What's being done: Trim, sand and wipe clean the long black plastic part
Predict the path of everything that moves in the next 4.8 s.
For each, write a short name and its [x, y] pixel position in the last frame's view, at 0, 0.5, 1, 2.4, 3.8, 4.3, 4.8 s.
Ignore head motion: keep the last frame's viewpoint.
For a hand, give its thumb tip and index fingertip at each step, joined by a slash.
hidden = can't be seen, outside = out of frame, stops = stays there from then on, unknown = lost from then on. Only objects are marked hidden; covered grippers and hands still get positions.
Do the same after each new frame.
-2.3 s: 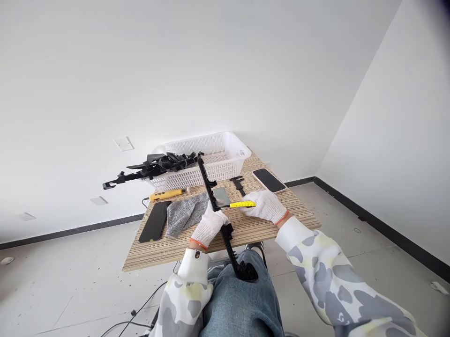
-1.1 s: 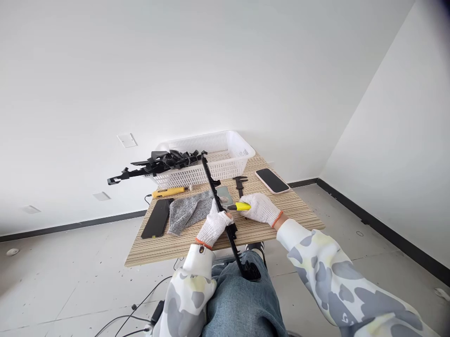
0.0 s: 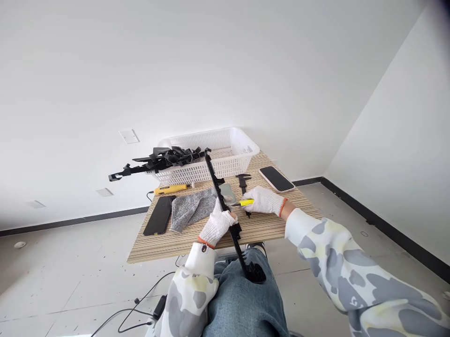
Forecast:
long black plastic part: [226, 213] [227, 213] [227, 212] [227, 214] [220, 225] [227, 216] [235, 206]
yellow and black utility knife: [243, 202] [244, 203] [244, 203] [244, 199] [228, 209] [247, 186] [255, 180]
left hand: [234, 216]/[232, 195] [236, 216]/[232, 197] [235, 216]/[231, 196] [236, 209]/[232, 202] [219, 219]/[217, 212] unknown
right hand: [243, 208]/[245, 209] [241, 208]/[244, 209] [241, 209]/[245, 210] [241, 202]/[244, 202] [222, 208]/[233, 212] [243, 192]/[243, 196] [252, 184]/[250, 186]

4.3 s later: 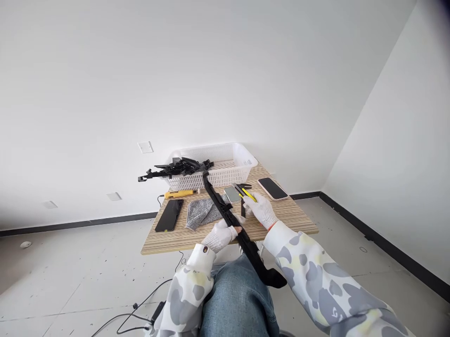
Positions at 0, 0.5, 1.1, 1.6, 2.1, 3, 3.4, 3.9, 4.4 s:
long black plastic part: [229, 217] [236, 206] [237, 199] [234, 197] [215, 175] [208, 168] [210, 169] [208, 166] [212, 164]
yellow and black utility knife: [247, 193] [254, 188] [253, 189] [258, 189] [259, 195] [254, 166] [242, 147] [248, 138] [243, 145]
right hand: [243, 197]/[244, 201] [252, 191]/[250, 193] [249, 191]/[248, 195] [254, 199]/[255, 194] [255, 206]/[255, 201] [249, 175]/[249, 154] [238, 157]/[241, 136] [238, 149]/[247, 132] [237, 152]/[247, 135]

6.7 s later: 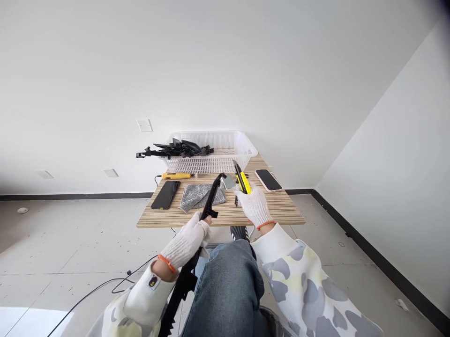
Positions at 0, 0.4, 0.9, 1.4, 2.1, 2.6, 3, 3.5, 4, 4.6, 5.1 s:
long black plastic part: [192, 257] [199, 230] [199, 227] [197, 228] [195, 228] [197, 227] [197, 224] stops
yellow and black utility knife: [242, 179] [230, 191] [234, 186] [237, 182] [233, 187] [229, 193] stops
left hand: [213, 215]/[208, 220] [218, 193]/[217, 195] [216, 193]/[218, 194] [213, 193]/[219, 194] [210, 196]/[210, 197] [211, 195]/[215, 194] [210, 196]/[215, 196] [211, 198]/[214, 195] [211, 199]/[209, 197] [209, 199]/[206, 199] [209, 199]/[206, 199]

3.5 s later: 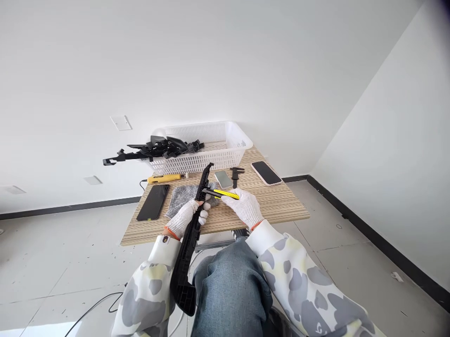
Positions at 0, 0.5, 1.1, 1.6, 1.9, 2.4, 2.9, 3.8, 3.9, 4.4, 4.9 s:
long black plastic part: [191, 235] [190, 232] [190, 232] [190, 232] [189, 232] [188, 231] [188, 231] [192, 229] [192, 229] [194, 224] [208, 188]
left hand: [205, 201]/[208, 197] [206, 202]/[203, 200] [204, 203]/[200, 203] [203, 203]/[200, 203] [203, 203]/[200, 204] [199, 202]/[205, 197] [198, 202]/[204, 194] [204, 201]/[214, 203] [206, 204]/[214, 205] [207, 207]/[214, 213] [208, 202]/[209, 201]
right hand: [222, 197]/[225, 197] [222, 197]/[224, 198] [224, 198]/[223, 195] [224, 199]/[223, 195] [224, 199]/[223, 195] [221, 204]/[219, 201] [222, 206]/[220, 201] [224, 203]/[224, 199] [225, 203]/[225, 198] [225, 203]/[225, 199] [227, 200]/[227, 194]

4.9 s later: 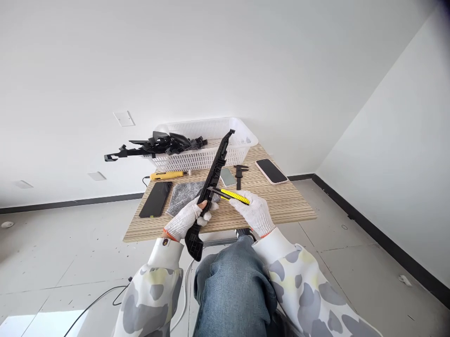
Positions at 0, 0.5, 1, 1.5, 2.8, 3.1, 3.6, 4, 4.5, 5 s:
long black plastic part: [212, 185] [216, 180] [215, 179] [214, 175] [217, 168] [218, 168] [216, 166] [201, 164] [198, 163] [194, 166]
left hand: [211, 200]/[212, 199] [211, 203]/[214, 199] [212, 202]/[214, 199] [211, 201]/[212, 192] [209, 211]/[212, 194] [210, 210]/[212, 192] [209, 209]/[208, 192] [212, 203]/[205, 188] [210, 198]/[203, 195] [210, 210]/[199, 195]
right hand: [231, 198]/[231, 193] [235, 195]/[234, 188] [235, 196]/[234, 189] [229, 202]/[228, 195] [229, 202]/[229, 196] [229, 199]/[230, 193] [228, 201]/[228, 196] [232, 199]/[232, 195] [231, 207]/[236, 207] [231, 199]/[236, 202]

